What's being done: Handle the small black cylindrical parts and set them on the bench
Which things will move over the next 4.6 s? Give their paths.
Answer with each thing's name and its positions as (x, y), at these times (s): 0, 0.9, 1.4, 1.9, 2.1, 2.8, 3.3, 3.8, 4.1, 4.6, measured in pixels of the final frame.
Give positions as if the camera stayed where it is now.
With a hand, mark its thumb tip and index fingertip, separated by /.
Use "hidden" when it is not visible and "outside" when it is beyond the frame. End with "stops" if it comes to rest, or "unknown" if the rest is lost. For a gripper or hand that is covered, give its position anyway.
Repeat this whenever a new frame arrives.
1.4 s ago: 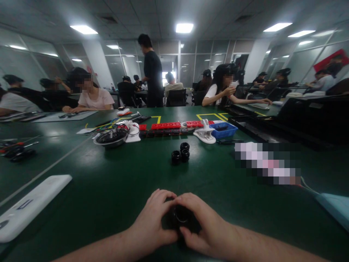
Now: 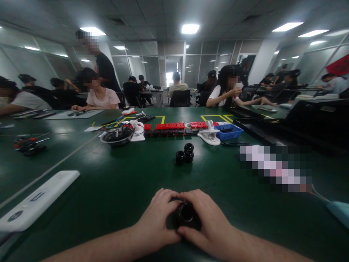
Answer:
left hand: (181, 234)/(187, 208) (181, 233)/(187, 207) (181, 233)/(186, 210) (182, 226)/(182, 206) (183, 234)/(183, 207) (184, 234)/(182, 209) (181, 232)/(187, 207) (184, 236)/(187, 206) stops
right hand: (183, 230)/(178, 198) (189, 229)/(178, 197) (183, 219)/(181, 196) outside/(104, 238) outside/(101, 254) (183, 231)/(175, 192) (188, 230)/(177, 204) (181, 238)/(173, 199) (179, 231)/(178, 201) (186, 231)/(179, 197)

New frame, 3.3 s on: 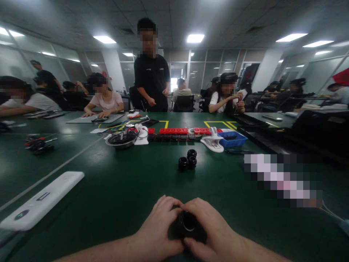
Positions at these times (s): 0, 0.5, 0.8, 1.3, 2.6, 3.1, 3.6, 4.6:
right hand: (190, 241)/(179, 213) (183, 250)/(176, 207) (181, 241)/(180, 210) (188, 242)/(182, 205) (186, 242)/(178, 206) (193, 244)/(180, 205) (188, 239)/(182, 210) (183, 242)/(181, 207)

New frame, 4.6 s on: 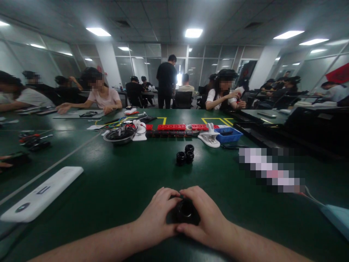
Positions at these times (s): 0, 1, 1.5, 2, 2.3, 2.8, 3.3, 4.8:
right hand: (180, 227)/(178, 196) (183, 229)/(181, 192) (190, 229)/(181, 194) (189, 229)/(180, 193) (186, 227)/(178, 195) (188, 226)/(180, 192) (186, 224)/(181, 191) unknown

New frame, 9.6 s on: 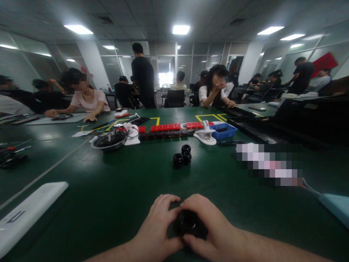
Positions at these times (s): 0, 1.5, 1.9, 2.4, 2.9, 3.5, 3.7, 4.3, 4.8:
right hand: (190, 240)/(180, 212) (184, 245)/(181, 203) (190, 246)/(182, 197) (190, 241)/(183, 198) (191, 238)/(184, 200) (188, 243)/(183, 200) (198, 238)/(184, 201) (194, 243)/(180, 205) (193, 246)/(180, 207)

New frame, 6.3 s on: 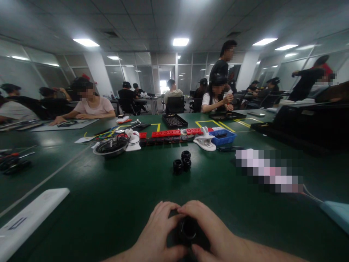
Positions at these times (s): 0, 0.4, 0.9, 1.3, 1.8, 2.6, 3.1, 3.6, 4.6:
black cylindrical lens barrel: (185, 232) (184, 231) (184, 232) (185, 231) (185, 231) (184, 231) (175, 223) (95, 199) (90, 205)
black cylindrical lens ring: (189, 228) (188, 226) (189, 227) (190, 227) (189, 227) (189, 227) (199, 194) (194, 199) (145, 192)
left hand: (183, 251)/(189, 219) (183, 251)/(189, 218) (185, 252)/(189, 218) (185, 250)/(189, 218) (185, 250)/(188, 219) (184, 252)/(187, 214) (173, 231)/(172, 211) (100, 199)/(91, 190) (154, 204)/(152, 184)
right hand: (195, 250)/(180, 215) (194, 244)/(181, 218) (196, 249)/(181, 220) (193, 245)/(183, 218) (190, 247)/(182, 213) (189, 253)/(178, 215) (195, 200)/(197, 186) (193, 208)/(193, 187) (208, 248)/(186, 213)

